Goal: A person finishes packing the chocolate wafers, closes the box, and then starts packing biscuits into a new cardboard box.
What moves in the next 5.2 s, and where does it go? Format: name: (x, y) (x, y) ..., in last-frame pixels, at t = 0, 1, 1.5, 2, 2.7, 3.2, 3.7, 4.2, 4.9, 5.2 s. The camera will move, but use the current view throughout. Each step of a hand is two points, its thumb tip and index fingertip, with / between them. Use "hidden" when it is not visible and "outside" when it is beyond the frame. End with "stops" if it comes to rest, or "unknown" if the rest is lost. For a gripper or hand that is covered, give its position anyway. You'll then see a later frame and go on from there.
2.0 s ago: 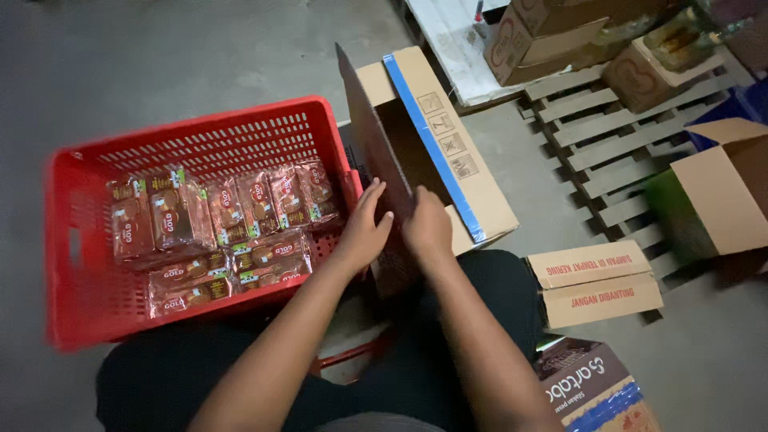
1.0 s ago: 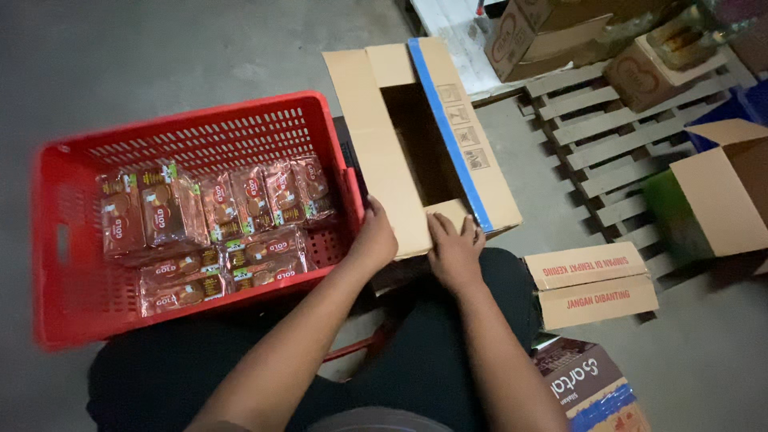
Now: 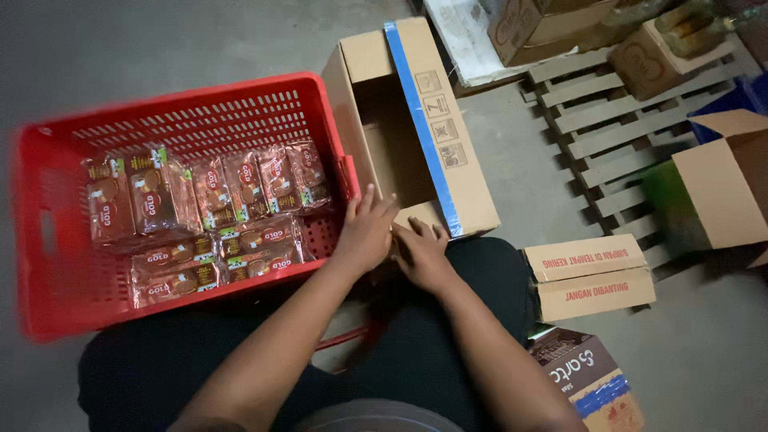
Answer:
open cardboard box: (402, 142) (386, 145) (405, 142) (390, 145) (416, 176) (402, 161) (398, 167) (408, 167) (402, 138) (399, 131)
left hand: (387, 231)/(395, 213) (387, 228)/(385, 226) (385, 228)/(383, 227) (407, 230)/(388, 207) (413, 288)/(412, 271) (402, 260)/(403, 245) (410, 275)/(408, 270) (380, 166)/(377, 163) (381, 156)/(370, 143) (384, 164)/(373, 154)
right hand: (396, 257)/(394, 236) (404, 244)/(402, 223) (468, 203)/(485, 178) (459, 202)/(459, 201) (448, 261)/(445, 231) (444, 245)/(439, 233) (457, 256)/(444, 242) (424, 217)/(420, 207) (378, 124)/(366, 105) (383, 74)/(374, 40)

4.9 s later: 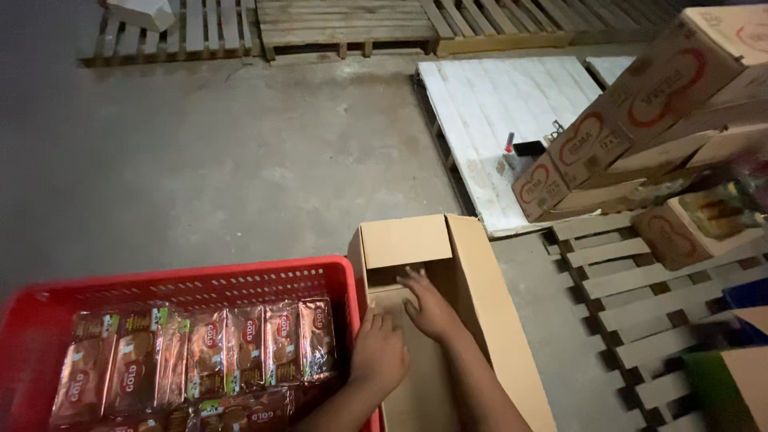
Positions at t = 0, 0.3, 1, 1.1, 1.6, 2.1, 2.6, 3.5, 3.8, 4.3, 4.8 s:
open cardboard box: (432, 330) (431, 325) (426, 336) (426, 334) (432, 336) (424, 322) (430, 319) (450, 299) (440, 312) stops
wrapped Gold biscuit bundle: (114, 366) (114, 366) (114, 366) (114, 366) (114, 366) (114, 366) (114, 366) (114, 366) (114, 366) (114, 366) (157, 326)
left hand: (406, 347)/(396, 328) (408, 354)/(397, 337) (402, 347)/(401, 336) (403, 347)/(400, 334) (405, 338)/(400, 332) (408, 384)/(411, 374) outside unknown
right hand: (407, 303)/(396, 280) (419, 257)/(414, 225) (437, 226)/(427, 226) (435, 225)/(426, 223) (486, 340)/(510, 316) (506, 431)/(512, 414) (506, 431)/(512, 410) (533, 413)/(543, 398) outside outside/(367, 421) outside

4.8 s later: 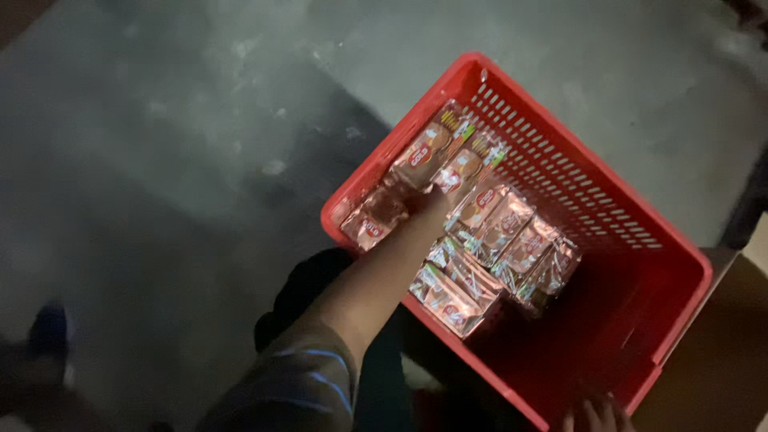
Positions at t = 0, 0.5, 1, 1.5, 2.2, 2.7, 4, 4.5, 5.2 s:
open cardboard box: (714, 354) (714, 354) (714, 354) (714, 354) (693, 374) (648, 342) (692, 382) (672, 378) (672, 375)
wrapped Gold biscuit bundle: (446, 154) (447, 156) (471, 216) (603, 405) outside outside outside outside outside
left hand: (412, 200)/(417, 194) (428, 191)/(404, 188) (443, 228)/(447, 237) (508, 340)/(499, 355) outside outside outside outside outside
right hand: (570, 412)/(570, 397) (566, 411)/(572, 398) (562, 392)/(565, 380) outside outside outside outside outside outside

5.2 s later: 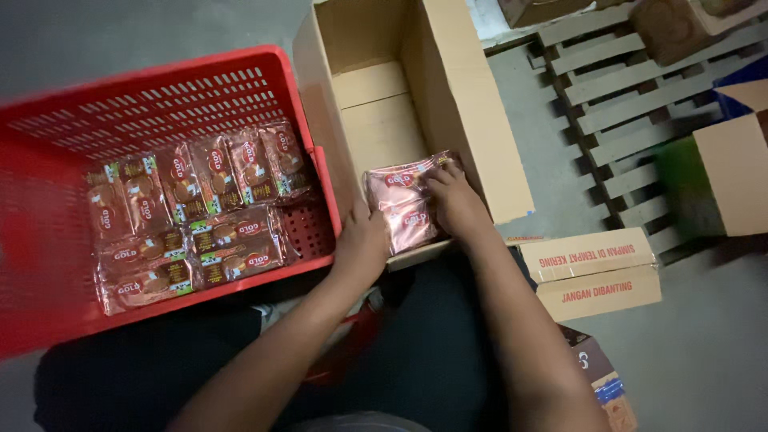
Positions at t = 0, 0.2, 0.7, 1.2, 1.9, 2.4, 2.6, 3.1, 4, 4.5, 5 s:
wrapped Gold biscuit bundle: (239, 246) (239, 246) (239, 246) (239, 246) (239, 246) (239, 246) (239, 246) (239, 246) (252, 249) (191, 239) (156, 231)
left hand: (383, 242)/(379, 216) (385, 230)/(375, 201) (382, 237)/(369, 194) (384, 239)/(369, 196) (382, 240)/(372, 201) (238, 265)/(247, 251) (178, 281)/(185, 267) (180, 248)/(186, 252) (242, 254)/(247, 256) (198, 245)/(198, 247) (142, 230)/(164, 247)
right hand: (430, 199)/(425, 193) (417, 216)/(413, 210) (424, 241)/(410, 191) (418, 227)/(406, 194) (420, 227)/(409, 201) (369, 215)/(362, 189) (324, 232)/(336, 189) (339, 225)/(346, 192) (341, 224)/(351, 197) (346, 225)/(360, 195) (324, 221)/(339, 200)

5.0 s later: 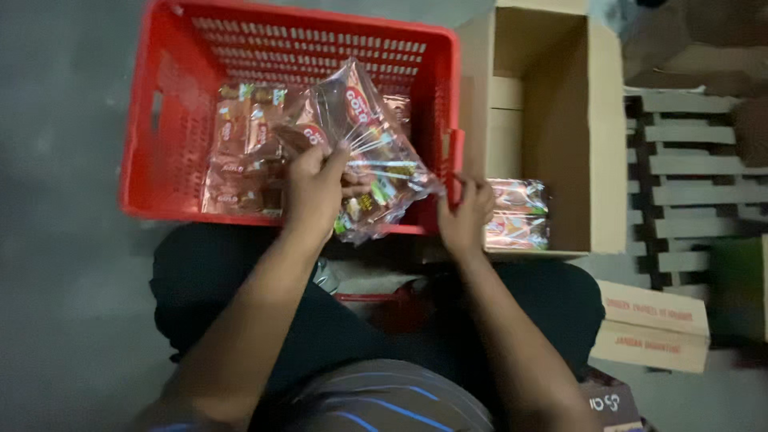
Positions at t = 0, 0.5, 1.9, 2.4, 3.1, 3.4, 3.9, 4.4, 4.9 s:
wrapped Gold biscuit bundle: (356, 150) (440, 204) (542, 120) (527, 132) (516, 137) (514, 140) (512, 142) (508, 141) (499, 151)
left hand: (340, 146)/(346, 166) (451, 201)/(447, 225) (482, 161)/(470, 163) (483, 165)/(474, 161) (481, 163)/(474, 162) (485, 160)/(481, 135) (480, 154)/(474, 133) stops
right hand: (441, 195)/(462, 181) (449, 246)/(504, 198) (569, 149)/(584, 138) (558, 151)/(567, 130) (544, 172)/(547, 148) (540, 153)/(529, 161) (498, 152)/(504, 129) (494, 151)/(498, 132) (479, 138)/(483, 130)

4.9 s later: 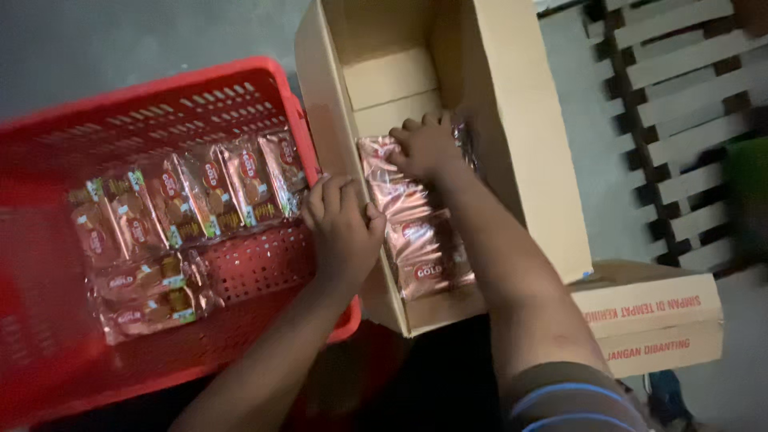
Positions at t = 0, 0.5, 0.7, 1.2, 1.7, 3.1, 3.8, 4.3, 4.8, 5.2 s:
open cardboard box: (426, 150) (426, 162) (426, 164) (428, 164) (436, 154) (446, 137) stops
wrapped Gold biscuit bundle: (262, 179) (262, 179) (262, 179) (262, 179) (262, 179) (262, 179) (279, 176) (276, 177) (183, 304) (163, 347)
left hand: (370, 212)/(358, 188) (370, 212)/(360, 190) (371, 212)/(360, 189) (373, 211)/(362, 189) (359, 207)/(360, 193) (229, 224)/(233, 227) (261, 215)/(286, 233) (262, 214)/(274, 215) (120, 310)/(151, 321) outside
right hand: (385, 156)/(392, 138) (413, 181)/(417, 134) (420, 186)/(427, 144) (419, 211)/(417, 177) (409, 277)/(406, 259) (349, 274)/(360, 226) (343, 275)/(355, 228) (336, 273)/(363, 224) (337, 268)/(353, 226) (311, 289)/(319, 246)

